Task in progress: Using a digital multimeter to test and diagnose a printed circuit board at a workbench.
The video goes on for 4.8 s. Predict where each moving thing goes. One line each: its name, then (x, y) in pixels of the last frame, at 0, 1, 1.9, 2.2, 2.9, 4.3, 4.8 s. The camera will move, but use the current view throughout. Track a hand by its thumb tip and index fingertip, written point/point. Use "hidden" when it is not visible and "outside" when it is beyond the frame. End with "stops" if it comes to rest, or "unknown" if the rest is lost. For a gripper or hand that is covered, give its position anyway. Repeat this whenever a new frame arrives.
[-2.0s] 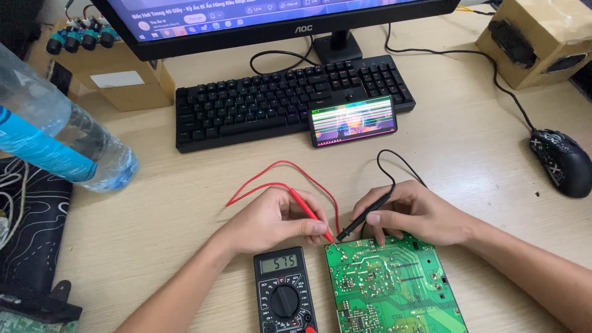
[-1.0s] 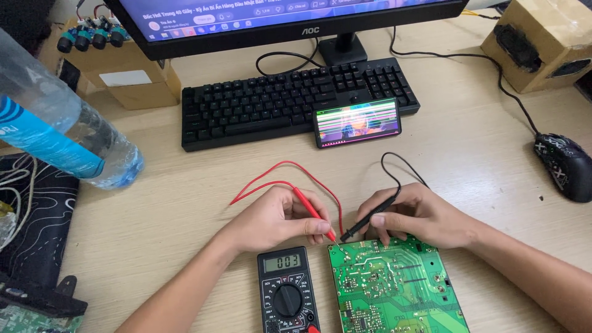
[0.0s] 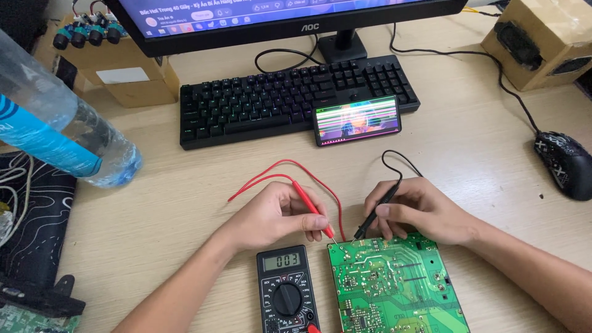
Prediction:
red multimeter probe: (312, 208) (321, 215) (332, 226) (342, 241) (336, 234) stops
black multimeter probe: (377, 210) (413, 227) (407, 227) (404, 227) (401, 222) (394, 205) (398, 202)
left hand: (330, 225)/(334, 220) (338, 232)/(344, 223) (351, 252)/(354, 241) (363, 264)/(356, 264) (356, 255)/(351, 256) (355, 252)/(357, 242) (353, 255)/(356, 245)
right hand: (377, 209)/(364, 216) (385, 232)/(391, 229) (379, 227)/(380, 231) (376, 236)/(379, 232) (374, 234)/(375, 230) (372, 217)/(374, 220) (378, 215)/(379, 220)

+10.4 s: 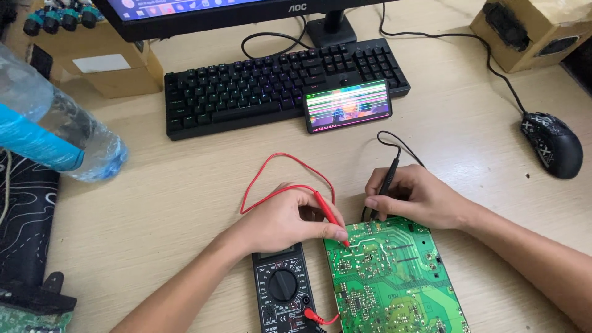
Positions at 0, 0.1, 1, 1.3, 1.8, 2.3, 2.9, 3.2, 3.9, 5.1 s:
red multimeter probe: (330, 217) (330, 216) (329, 216) (330, 216) (330, 217) (323, 204) (313, 197) (313, 199) (314, 197) (317, 195)
left hand: (347, 239)/(350, 229) (347, 240)/(350, 230) (347, 237)/(349, 227) (347, 236)/(349, 225) (346, 237)/(349, 226) (344, 224)/(348, 215) (333, 216)/(339, 207) (334, 216)/(340, 208) (332, 215)/(338, 206) (333, 214)/(336, 206)

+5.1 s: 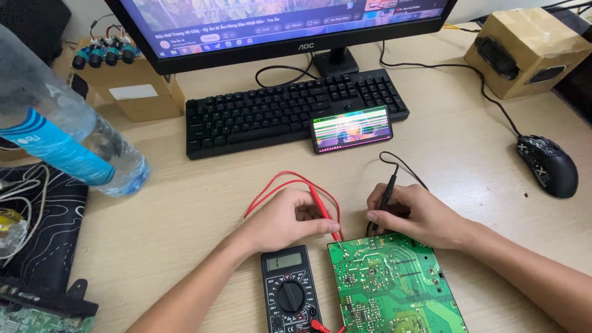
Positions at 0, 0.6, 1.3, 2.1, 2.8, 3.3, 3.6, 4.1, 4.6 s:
red multimeter probe: (324, 212) (324, 213) (324, 213) (320, 222) (331, 257) stops
black multimeter probe: (385, 201) (400, 231) (423, 322) (405, 321) (404, 317) (401, 312) stops
left hand: (339, 230)/(342, 222) (338, 233)/(339, 225) (340, 228)/(336, 230) (334, 242)/(332, 242) (342, 283)/(347, 277) stops
right hand: (369, 217)/(369, 216) (371, 240)/(370, 236) (390, 323)/(383, 314) (372, 321)/(360, 308) (373, 319)/(358, 306) (371, 313)/(356, 298) stops

